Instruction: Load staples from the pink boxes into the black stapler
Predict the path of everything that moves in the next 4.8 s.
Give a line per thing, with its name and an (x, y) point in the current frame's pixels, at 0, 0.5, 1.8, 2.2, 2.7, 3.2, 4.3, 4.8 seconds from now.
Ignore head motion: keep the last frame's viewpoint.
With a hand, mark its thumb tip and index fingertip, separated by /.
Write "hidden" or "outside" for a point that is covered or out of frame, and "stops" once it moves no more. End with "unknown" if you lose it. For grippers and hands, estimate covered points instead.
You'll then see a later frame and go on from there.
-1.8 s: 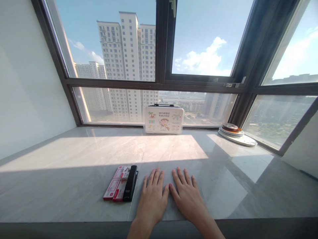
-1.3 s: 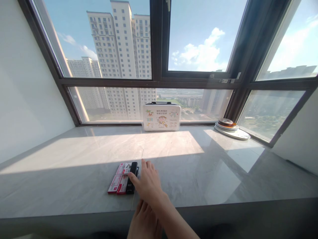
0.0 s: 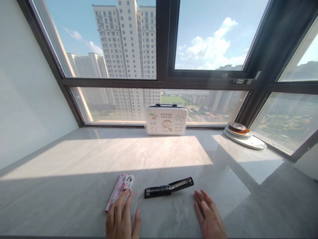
black stapler: (169, 189) (169, 189) (169, 189) (169, 189) (169, 191) (171, 196) (161, 198) (179, 188)
pink staple box: (124, 197) (145, 222) (163, 215) (174, 214) (179, 218) (174, 220) stops
left hand: (137, 211)/(136, 194) (142, 233)/(144, 215) (160, 222)/(163, 206) (161, 221)/(161, 203) (156, 202)/(154, 196) (159, 210)/(158, 202) (159, 209)/(157, 201) (161, 221)/(178, 206)
right hand: (204, 199)/(200, 191) (168, 215)/(163, 202) (172, 212)/(169, 215) (190, 212)/(187, 203) (178, 221)/(177, 206) (161, 203)/(158, 203) (165, 200)/(165, 192) (180, 191)/(179, 187)

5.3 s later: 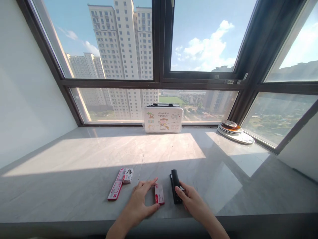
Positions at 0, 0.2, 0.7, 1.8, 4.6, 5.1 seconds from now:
black stapler: (175, 186) (170, 186) stops
pink staple box: (115, 191) (115, 191) (117, 191) (161, 195) stops
pink staple box: (121, 175) (121, 175) (121, 175) (120, 178) (162, 190) (161, 189)
small white staple box: (128, 175) (128, 175) (128, 175) (128, 175) (128, 176) (154, 174)
left hand: (156, 204)/(158, 179) (160, 205)/(161, 177) (112, 200)/(117, 189) (118, 186)/(120, 176) (125, 175)/(124, 181) (152, 173)/(149, 183)
right hand: (177, 187)/(173, 183) (170, 187)/(167, 181) stops

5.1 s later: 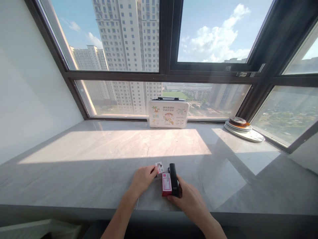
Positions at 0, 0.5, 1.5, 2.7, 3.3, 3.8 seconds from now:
black stapler: (174, 180) (177, 177) (223, 171) stops
pink staple box: (167, 194) (171, 192) (218, 183) stops
pink staple box: (167, 191) (171, 188) (218, 180) stops
pink staple box: (166, 183) (171, 181) (219, 175) stops
small white staple box: (160, 168) (168, 167) (210, 164) stops
left hand: (157, 167)/(154, 176) (167, 167)/(164, 177) (171, 168)/(173, 168) unknown
right hand: (172, 197)/(173, 178) (176, 195)/(174, 178) (225, 201)/(226, 204) unknown

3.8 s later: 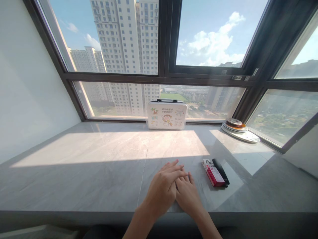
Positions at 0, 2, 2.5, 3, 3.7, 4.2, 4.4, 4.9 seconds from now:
black stapler: (221, 171) (221, 171) (221, 171) (221, 171) (209, 171) (186, 173) (189, 175) (188, 175)
pink staple box: (217, 175) (217, 175) (217, 175) (217, 175) (217, 175) (172, 173) (163, 171) (145, 179)
small white staple box: (208, 164) (208, 164) (208, 164) (208, 164) (208, 164) (175, 163) (177, 160) (177, 160)

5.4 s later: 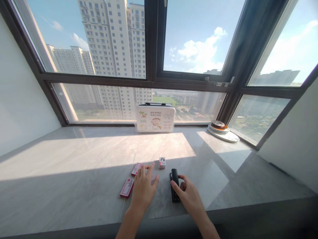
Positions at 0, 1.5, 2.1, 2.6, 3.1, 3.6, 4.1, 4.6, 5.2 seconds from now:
black stapler: (175, 185) (170, 178) (171, 178) (176, 181) (170, 181) (170, 181) (168, 178) (157, 176) (164, 174)
pink staple box: hidden (162, 193) (156, 193) (153, 194) (159, 194) (163, 193) (165, 193) (165, 193) (134, 188)
left hand: (156, 176)/(155, 166) (153, 203)/(154, 192) (153, 202)/(155, 192) (151, 201)/(154, 190) (150, 203)/(149, 194) (155, 190)/(156, 197) (154, 187)/(156, 189) (157, 192)/(158, 188) (136, 187)/(133, 187)
right hand: (175, 181)/(177, 178) (170, 188)/(172, 195) (156, 180)/(155, 181) (151, 179)/(151, 181) (167, 193)/(168, 196) (172, 187)/(179, 200) (169, 172)/(171, 172) (157, 181)/(158, 178) (163, 174)/(166, 173)

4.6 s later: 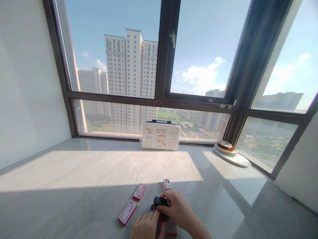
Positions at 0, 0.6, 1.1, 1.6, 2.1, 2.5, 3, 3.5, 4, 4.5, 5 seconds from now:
black stapler: (161, 203) (169, 200) (178, 211) (182, 203) (133, 205) (124, 201) stops
pink staple box: (170, 227) (136, 216) hidden hidden hidden hidden (113, 211) stops
pink staple box: (139, 191) (139, 191) (145, 188) (161, 184) (121, 192) (114, 189) stops
pink staple box: (127, 212) (130, 208) hidden hidden hidden hidden (105, 209) stops
small white staple box: (167, 185) (167, 185) (167, 185) (168, 186) (128, 193) (120, 189) (121, 192) stops
left hand: (160, 224)/(162, 219) (138, 214)/(135, 215) (150, 204)/(150, 187) (169, 198)/(172, 185) (125, 208)/(130, 193) (117, 203)/(123, 189) (147, 219)/(155, 203) (160, 213)/(162, 197) stops
right hand: (161, 210)/(162, 205) (168, 201)/(171, 200) (174, 203)/(179, 210) (182, 193)/(179, 203) (136, 200)/(131, 194) (126, 198)/(124, 192) (160, 201)/(159, 190) (164, 211)/(166, 196) (165, 212)/(166, 196) unknown

